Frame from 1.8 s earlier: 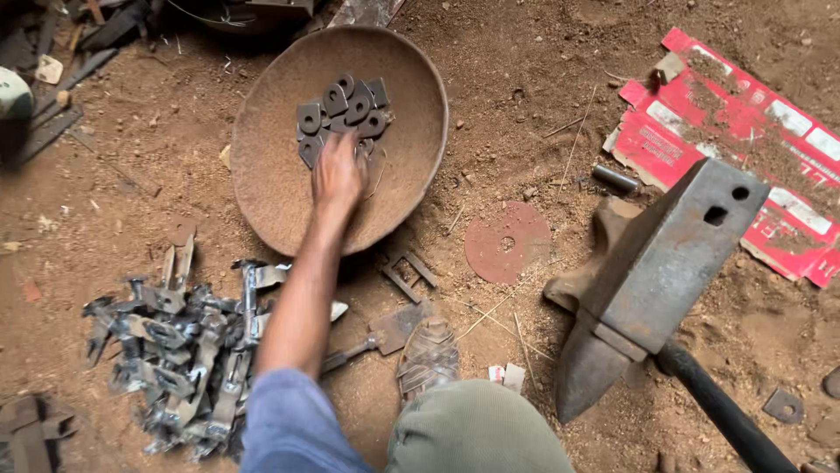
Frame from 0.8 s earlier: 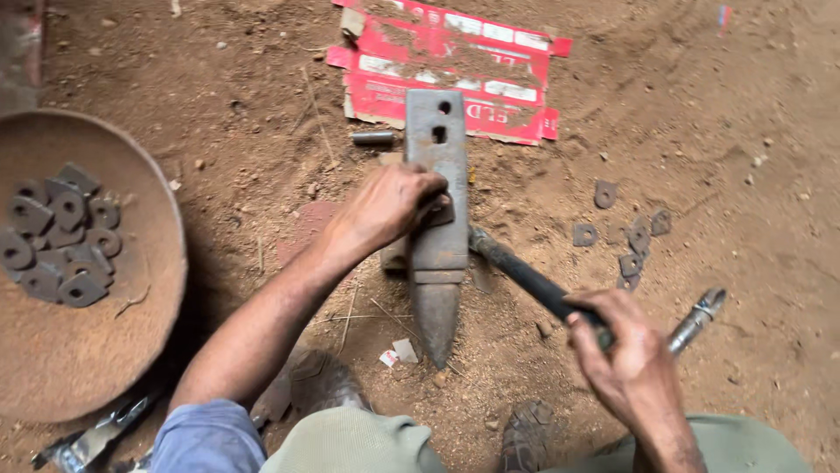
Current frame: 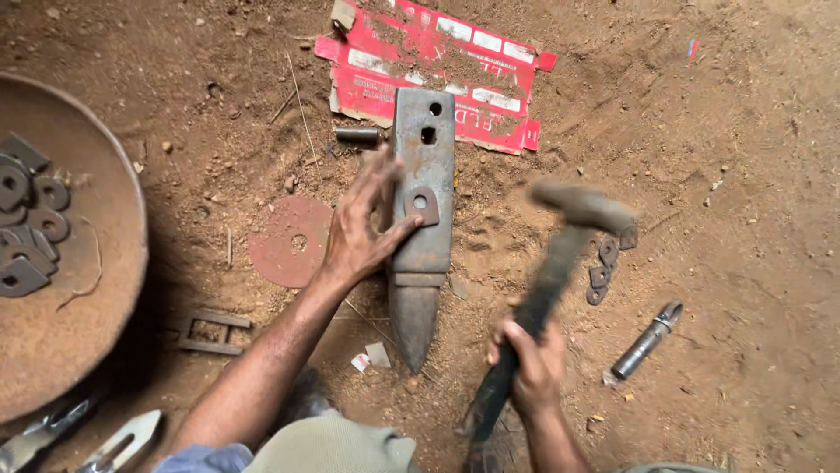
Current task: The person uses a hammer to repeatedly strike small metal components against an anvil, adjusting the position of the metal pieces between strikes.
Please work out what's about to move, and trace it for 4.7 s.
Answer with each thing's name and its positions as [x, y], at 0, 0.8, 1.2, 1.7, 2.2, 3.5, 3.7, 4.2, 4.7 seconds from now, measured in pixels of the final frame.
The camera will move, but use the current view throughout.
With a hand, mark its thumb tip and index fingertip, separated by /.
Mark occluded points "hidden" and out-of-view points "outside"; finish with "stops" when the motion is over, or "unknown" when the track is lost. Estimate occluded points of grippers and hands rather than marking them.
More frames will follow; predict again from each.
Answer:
ball-peen hammer: [545, 289] [600, 229] [724, 411] [721, 419] [662, 262] [602, 277] [592, 283] [549, 290] [493, 263]
small metal plate with hole: [420, 206] [415, 218] [413, 214] [426, 213] [425, 208] [442, 203] [443, 206] [440, 201] [435, 198]
left hand: [419, 223]/[392, 160] [412, 227]/[378, 184] [422, 238]/[403, 191] [426, 229]/[384, 190] [440, 233]/[403, 191] [456, 226]/[414, 184] [434, 219]/[429, 186] [439, 215]/[395, 156] [438, 213]/[394, 172]
right hand: [507, 325]/[510, 308] [539, 317]/[544, 303] [645, 414]/[625, 361] [602, 391]/[584, 343] [587, 349]/[575, 329] [571, 338]/[558, 340] [564, 346]/[553, 346] [529, 344]/[524, 343] [492, 302]/[499, 299]

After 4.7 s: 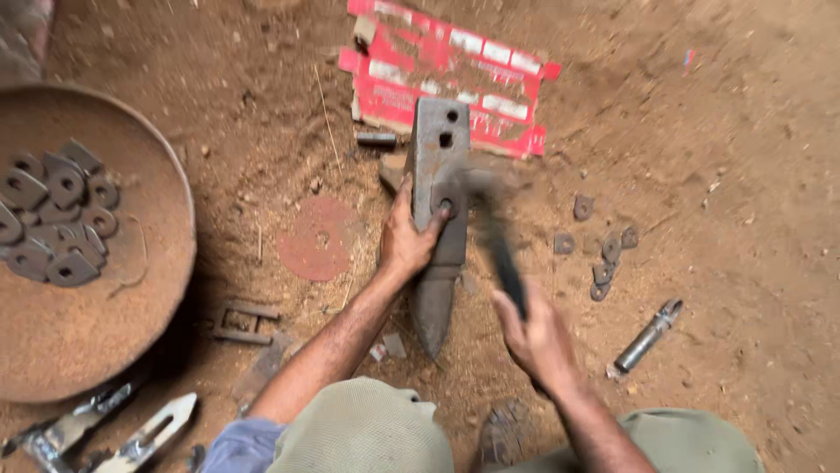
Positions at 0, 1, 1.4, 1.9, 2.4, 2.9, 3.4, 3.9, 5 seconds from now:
ball-peen hammer: [501, 263] [701, 304] [603, 228] [591, 285] [578, 286] [638, 302] [562, 259] [559, 284] [584, 254]
small metal plate with hole: [445, 201] [441, 199] [444, 194] [432, 186] [436, 185] [446, 188] [444, 190] [444, 189] [430, 202]
left hand: [447, 214]/[406, 177] [436, 207]/[404, 173] [441, 207]/[405, 174] [438, 204]/[431, 168] [433, 214]/[437, 190] [451, 195]/[411, 147] [457, 197]/[414, 141] [443, 190]/[463, 181] [441, 219]/[433, 180]
right hand: [502, 296]/[508, 294] [610, 344]/[600, 336] [577, 288]/[573, 288] [577, 327]/[566, 337] [562, 331]/[549, 331] [575, 349]/[572, 331] [551, 298]/[540, 303] [551, 308]/[540, 325] [568, 305]/[549, 305]

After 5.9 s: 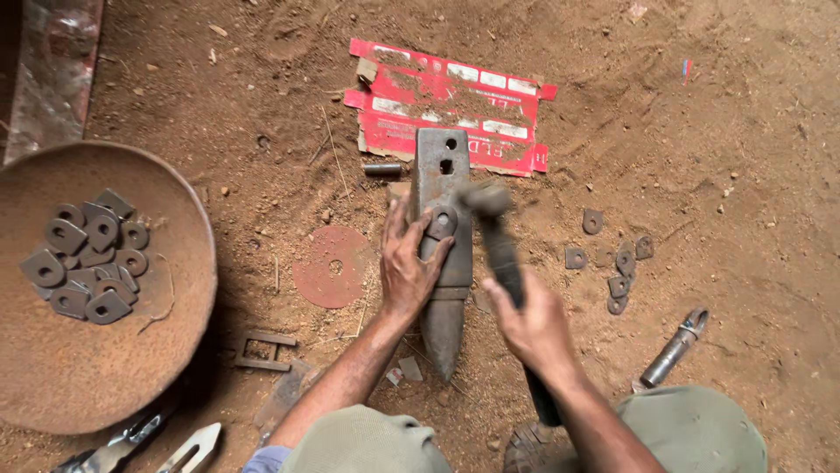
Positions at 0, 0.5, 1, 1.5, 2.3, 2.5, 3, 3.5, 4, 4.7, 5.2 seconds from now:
ball-peen hammer: [508, 279] [508, 285] [575, 300] [523, 295] [499, 342] [515, 361] [500, 349] [507, 360] [514, 365] [631, 387] [543, 308]
small metal plate with hole: [442, 222] [449, 228] [449, 228] [447, 230] [595, 220] stops
small metal plate with hole: hidden hidden hidden hidden hidden hidden hidden [70, 223] [458, 245] stops
left hand: [452, 246]/[429, 215] [447, 247]/[441, 212] [450, 250]/[433, 221] [448, 251]/[435, 218] [373, 219]/[376, 201] [102, 256]/[89, 250] [96, 270]/[67, 240] [66, 222]/[66, 221] [452, 242]/[428, 232] [451, 254]/[415, 223] [449, 258]/[413, 231]
right hand: [490, 292]/[502, 280] [502, 290]/[512, 285] [553, 331]/[550, 329] [509, 313]/[516, 310] [499, 359]/[506, 322] [524, 370]/[515, 338] [520, 383]/[516, 345] [517, 384]/[518, 346] [499, 364]/[520, 337] [533, 385]/[537, 401] [527, 353]/[530, 343]

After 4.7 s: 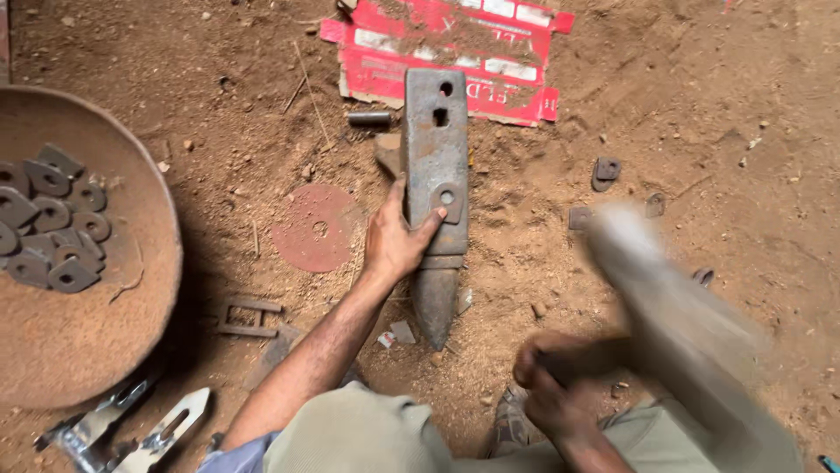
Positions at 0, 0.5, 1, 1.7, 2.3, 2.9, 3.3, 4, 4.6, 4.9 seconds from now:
ball-peen hammer: [623, 357] [536, 275] [582, 276] [702, 282] [610, 284] [519, 262] [724, 285] [625, 241] [745, 341] [532, 243]
small metal plate with hole: [446, 202] [447, 205] [449, 199] [450, 195] [452, 197] [444, 194] [447, 194] [446, 193] [445, 182] [446, 190]
left hand: [440, 215]/[402, 179] [438, 218]/[400, 187] [449, 221]/[437, 180] [446, 210]/[402, 162] [451, 215]/[434, 177] [436, 199]/[397, 165] [454, 213]/[431, 177] [452, 206]/[398, 161] [439, 193]/[401, 157] [444, 196]/[402, 157]
right hand: [522, 354]/[526, 368] [517, 322]/[521, 310] [563, 339]/[551, 346] [618, 354]/[600, 327] [571, 352]/[563, 345] [520, 305]/[520, 301] [645, 367]/[619, 317] [603, 307]/[585, 308] [636, 373]/[624, 339] [535, 295]/[534, 298]

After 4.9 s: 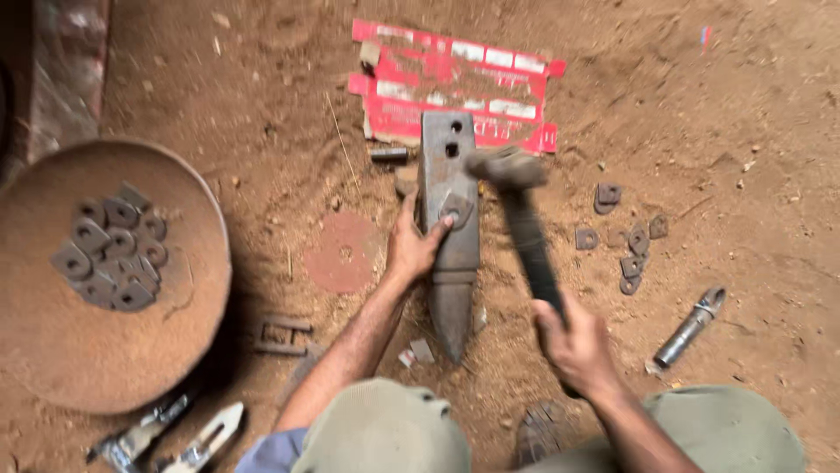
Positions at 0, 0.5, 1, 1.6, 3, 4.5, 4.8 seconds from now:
ball-peen hammer: [535, 256] [662, 253] [573, 250] [573, 275] [533, 297] [531, 280] [526, 290]
small metal plate with hole: [454, 210] [455, 208] [452, 211] [450, 211] [435, 218] [590, 232] [590, 232]
left hand: [452, 216]/[413, 181] [453, 224]/[427, 179] [449, 216]/[413, 176] [451, 227]/[436, 199] [446, 221]/[431, 203] [102, 272]/[87, 244] [85, 256]/[95, 240]
right hand: [540, 304]/[540, 309] [620, 341]/[599, 326] [569, 307]/[564, 321] [562, 338]/[554, 333] [521, 330]/[525, 327] [550, 306]/[557, 274] [537, 313]/[547, 278]

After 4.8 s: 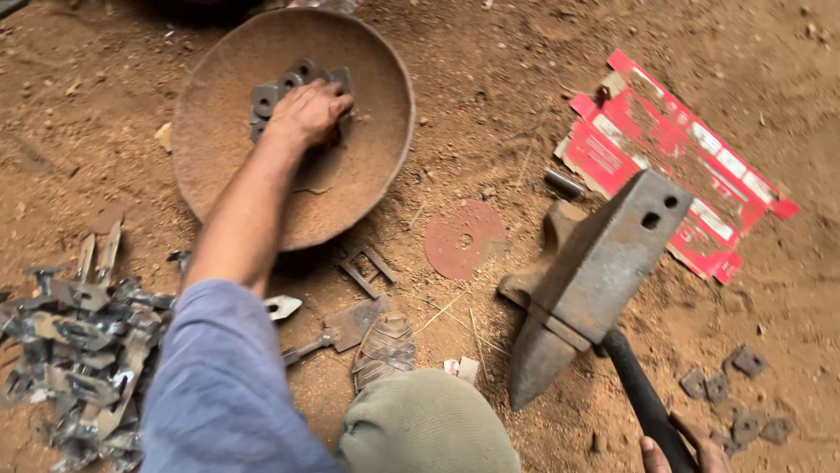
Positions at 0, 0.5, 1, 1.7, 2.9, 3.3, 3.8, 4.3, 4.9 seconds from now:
ball-peen hammer: [646, 401] [639, 411] [611, 425] [663, 403] [789, 449] outside outside [724, 424] [700, 419]
small metal plate with hole: hidden [611, 273] [639, 286] [628, 297] stops
left hand: [338, 105]/[350, 97] [607, 265]/[608, 243] [631, 300]/[612, 236] [622, 309]/[609, 270] [627, 313]/[613, 280] [626, 313]/[615, 283] [610, 307]/[615, 278] [621, 305]/[599, 266] [619, 302]/[606, 275]
right hand: [644, 430]/[676, 407] outside/[635, 433] [587, 448]/[612, 432] [628, 460]/[627, 463] outside outside outside [712, 464]/[697, 462] [707, 472]/[693, 455]

